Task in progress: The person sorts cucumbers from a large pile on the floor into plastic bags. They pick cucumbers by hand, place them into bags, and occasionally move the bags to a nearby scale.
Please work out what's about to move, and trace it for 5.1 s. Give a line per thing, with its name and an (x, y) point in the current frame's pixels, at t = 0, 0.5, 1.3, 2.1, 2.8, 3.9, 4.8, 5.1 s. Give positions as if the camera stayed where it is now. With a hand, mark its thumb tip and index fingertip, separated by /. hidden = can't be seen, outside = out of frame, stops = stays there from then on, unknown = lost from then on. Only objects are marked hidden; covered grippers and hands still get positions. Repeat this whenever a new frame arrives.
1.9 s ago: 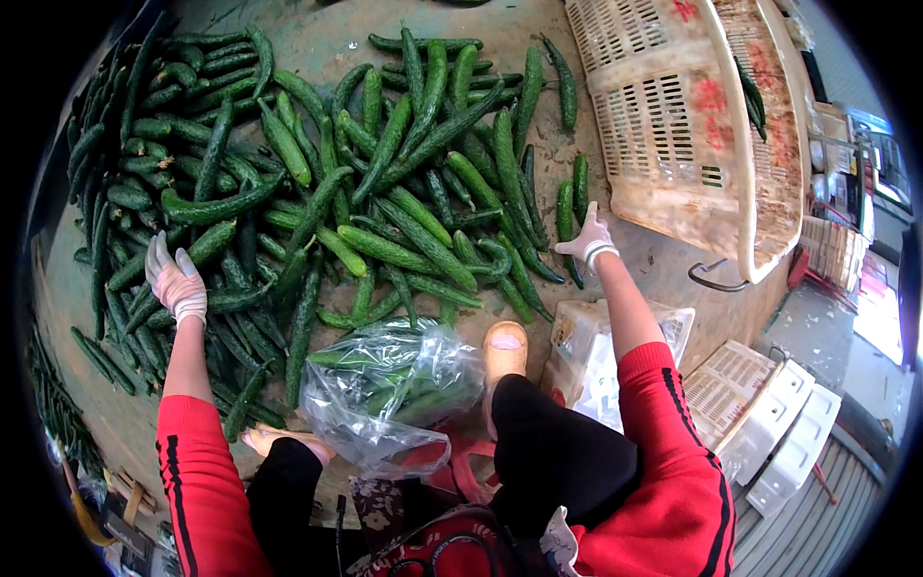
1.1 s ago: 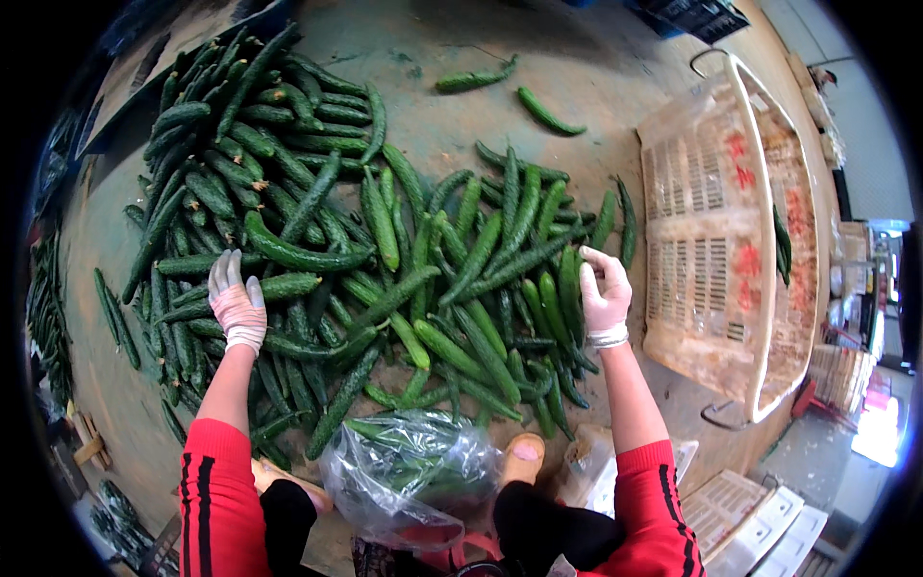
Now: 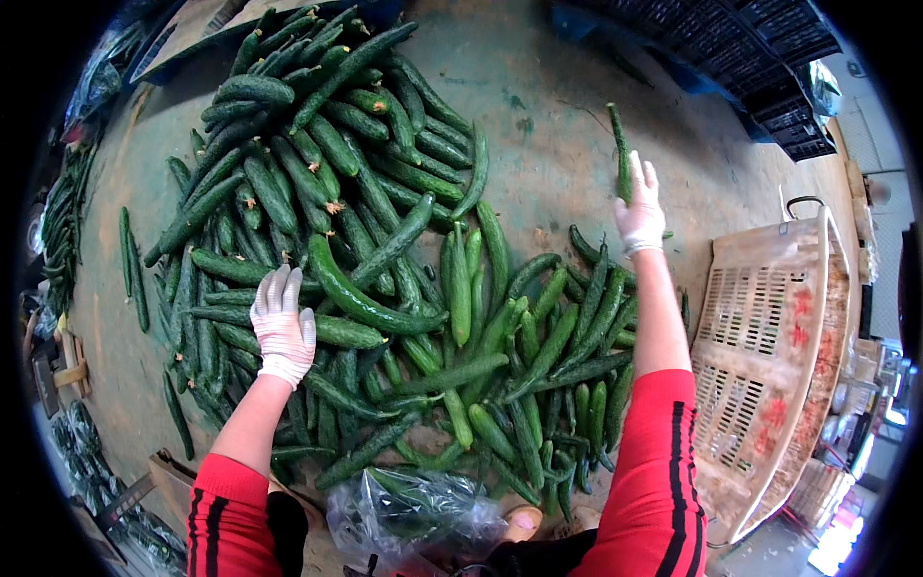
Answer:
cucumber with thin neck: (623, 166) (635, 204) outside outside hidden hidden hidden hidden
curved green cucumber: (635, 211) (620, 209) outside outside outside outside hidden hidden
left hand: (306, 313)/(296, 271) (309, 307)/(298, 265) (333, 429)/(323, 394) outside outside outside outside/(385, 567) (422, 576)/(419, 554)
right hand: (625, 199)/(636, 153) (624, 245)/(634, 225) outside outside outside outside outside outside

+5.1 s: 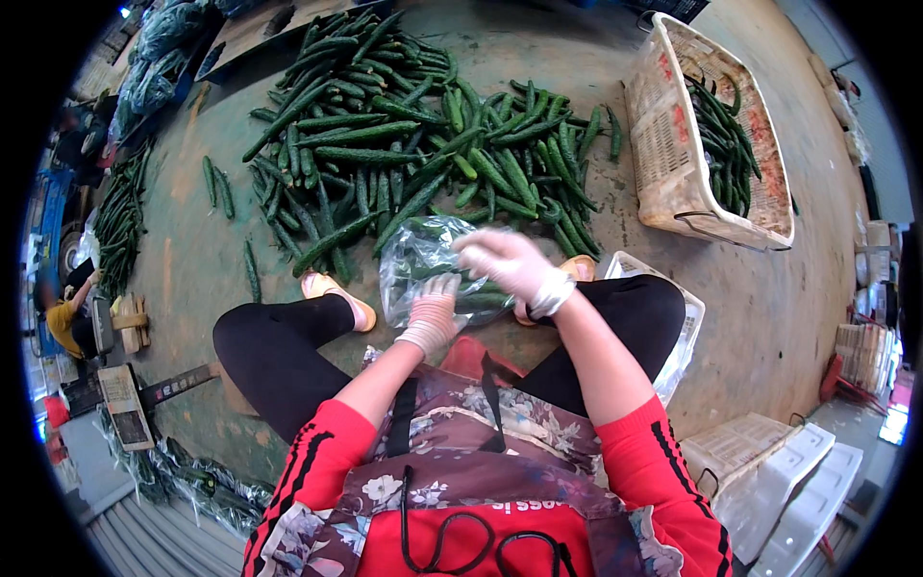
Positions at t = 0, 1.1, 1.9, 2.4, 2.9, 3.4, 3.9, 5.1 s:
clear plastic bag of cucumbers: (440, 268) (451, 273) (435, 271) (433, 278) (439, 275) (455, 270) (435, 294) (420, 289)
thick green cucumber: hidden (495, 178) (451, 142) (425, 198) (407, 282) (432, 267) hidden hidden
left hand: (460, 317)/(452, 280) (394, 327)/(387, 313) (379, 309)/(377, 302) (387, 310)/(384, 304) (368, 270)/(375, 281) (371, 270)/(376, 279) (361, 286)/(364, 297) (360, 312)/(357, 310)
right hand: (471, 251)/(461, 249) (512, 211)/(509, 221) (452, 222)/(442, 212) (447, 252)/(439, 254) (459, 205)/(453, 215) (548, 261)/(563, 250) (476, 296)/(509, 290) (449, 233)/(459, 216)

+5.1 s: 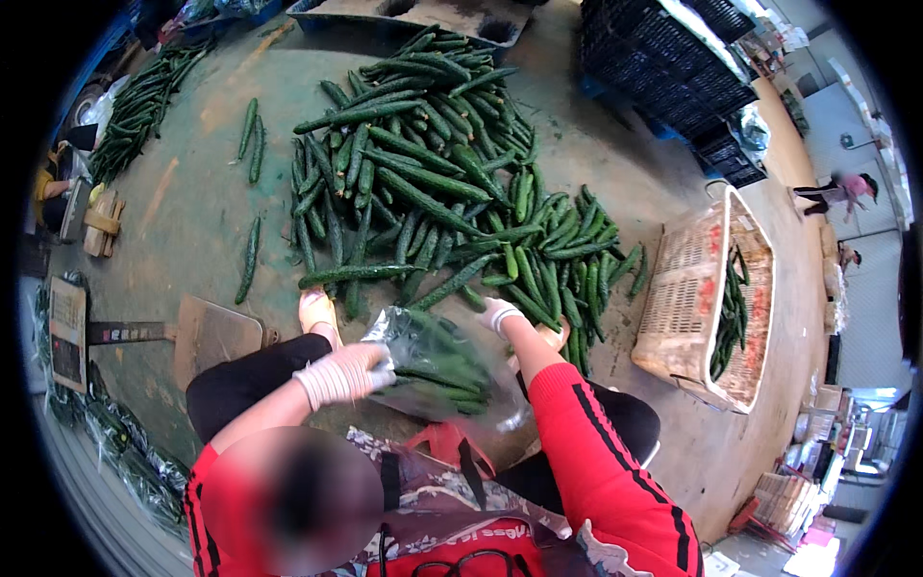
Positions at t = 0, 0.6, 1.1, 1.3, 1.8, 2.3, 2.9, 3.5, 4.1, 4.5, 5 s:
clear plastic bag of cucumbers: (440, 368) (428, 357) (428, 351) (420, 351) (432, 375) (414, 388) (410, 388) (407, 380) (403, 383) (385, 370) (376, 350)
small bunch of green cucumbers: (473, 299) (452, 308) (468, 161) (470, 172) (515, 236) (432, 374) (412, 387) (429, 370) (428, 369) hidden hidden
long dark cucumber: (361, 273) (361, 273) (361, 273) (361, 273) (361, 273) (361, 273) (361, 273) (361, 273) (361, 273) (361, 273) (340, 280)
left hand: (390, 380)/(382, 373) (413, 405)/(407, 391) (423, 434)/(413, 425) (421, 428)/(415, 420) (402, 348)/(413, 330) (386, 347)/(400, 319) (395, 363)/(406, 339) (385, 339)/(388, 339) (405, 353)/(414, 341) (437, 430)/(427, 419) (413, 437)/(420, 429)
right hand: (474, 316)/(485, 301) (469, 320)/(470, 310) (470, 178)/(480, 165) (477, 192)/(482, 181) (529, 244)/(510, 225) (465, 400)/(469, 374) (416, 387)/(417, 356) (443, 380)/(450, 361) (453, 374)/(457, 350) (507, 326)/(510, 334) (376, 295)/(383, 270)

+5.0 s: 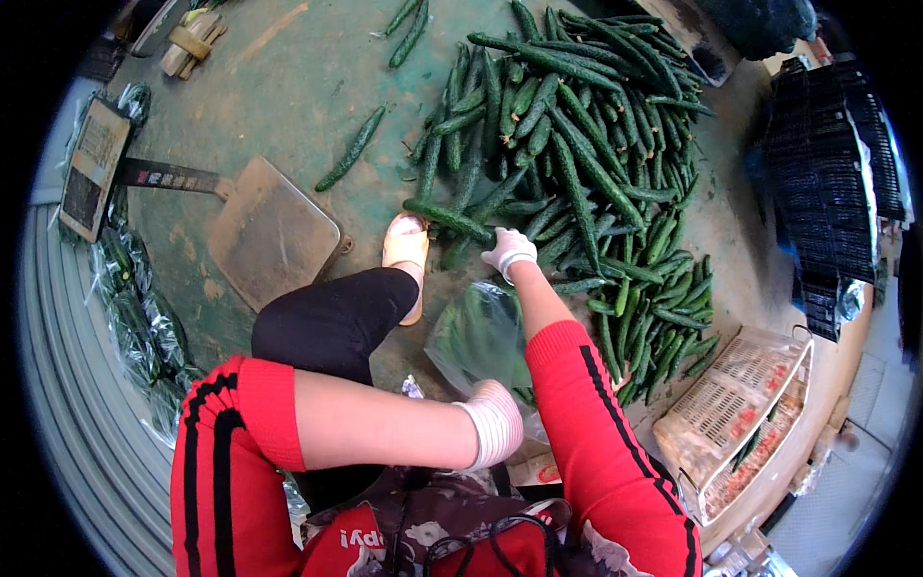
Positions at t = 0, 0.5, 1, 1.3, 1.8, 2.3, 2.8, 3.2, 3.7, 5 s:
clear plastic bag of cucumbers: (480, 340) (489, 344) (470, 343) (471, 339) (499, 391) (500, 377) (495, 343) (497, 337) (513, 340) (514, 340)
long dark cucumber: (451, 221) (533, 249) (553, 213) (553, 213) (553, 213) (553, 213) (553, 213) (552, 221) (545, 209) (526, 191)
long dark cucumber: (470, 170) (470, 170) (470, 170) (466, 190) (600, 384) (538, 368) hidden hidden hidden hidden
long tapered cucumber: (596, 170) (596, 170) (596, 170) (596, 170) (596, 170) (596, 170) (596, 170) (596, 170) (596, 170) (598, 206)
left hand: (482, 451)/(487, 440) (477, 452)/(492, 439) (499, 447)/(509, 431) (486, 446)/(496, 433) (512, 351)/(505, 350) (545, 351)/(528, 354) (513, 433)/(506, 426) (516, 431)/(508, 423) (508, 430)/(506, 423) (521, 427)/(507, 419)
right hand: (482, 257)/(500, 232) (566, 277)/(556, 291) (439, 210)/(455, 195) (463, 235)/(461, 228) (544, 374)/(540, 320) (550, 380)/(563, 368) (567, 238)/(615, 210) (538, 263)/(567, 244) (572, 238)/(594, 197) (617, 254)/(590, 258)

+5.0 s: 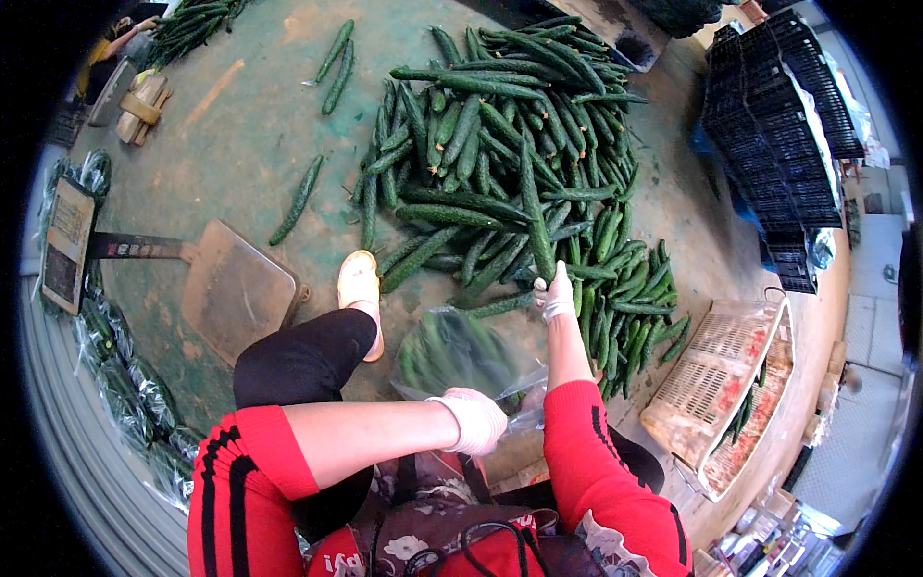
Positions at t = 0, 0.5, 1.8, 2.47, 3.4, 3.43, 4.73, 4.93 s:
clear plastic bag of cucumbers: (464, 361) (487, 392) (459, 366) (453, 360) (467, 366) (466, 368) (477, 364) (497, 365)
long tapered cucumber: (535, 216) (654, 293) hidden hidden hidden hidden hidden hidden
pair of dark cucumbers: hidden hidden hidden hidden (571, 280) (572, 269) (580, 178) (603, 182)
left hand: (485, 442)/(472, 436) (494, 372)/(478, 376) (477, 451)/(459, 440) (487, 453)/(468, 441) (487, 452)/(467, 440) (488, 453)/(468, 441) (481, 456)/(464, 445) (486, 454)/(472, 442)
right hand: (562, 259)/(537, 268) (633, 285)/(624, 272) (511, 262)/(520, 273) (472, 256)/(482, 256) (542, 289)/(533, 280) (541, 277)/(536, 269) (566, 171)/(562, 184) (570, 181)/(573, 186)

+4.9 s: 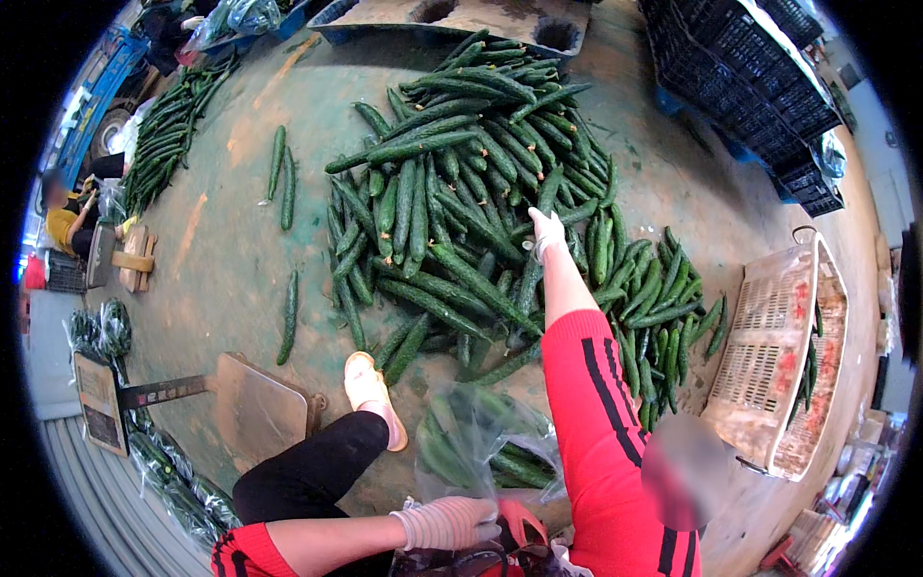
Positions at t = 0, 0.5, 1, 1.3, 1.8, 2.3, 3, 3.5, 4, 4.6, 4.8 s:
clear plastic bag of cucumbers: (485, 443) (472, 451) (475, 472) (472, 476) (472, 483) (467, 462) (467, 452) (456, 445) (468, 464) (459, 495) (457, 497)
pair of dark cucumbers: (548, 195) (572, 332) (556, 327) (567, 447) (527, 449) hidden hidden hidden hidden hidden hidden
pair of slender cucumbers: hidden hidden hidden hidden hidden hidden (634, 266) (463, 221) (600, 292) (472, 465) (463, 462)
left hand: (494, 532)/(482, 521) (489, 518)/(477, 506) (445, 447)/(457, 428) (434, 449)/(440, 407) (459, 506)/(460, 502) (463, 547)/(456, 536) (475, 546)/(460, 536) (471, 543)/(463, 535) (455, 481)/(457, 483) (432, 458)/(441, 427) (439, 466)/(448, 438)
right hand: (513, 210)/(521, 211) (553, 358)/(544, 342) (567, 374)/(559, 359) (620, 493)/(609, 453) (546, 465)/(544, 440) (562, 320)/(566, 298) (635, 293)/(646, 282) (482, 244)/(496, 222) (558, 323)/(568, 291) (489, 496)/(506, 470) (481, 465)/(490, 441)

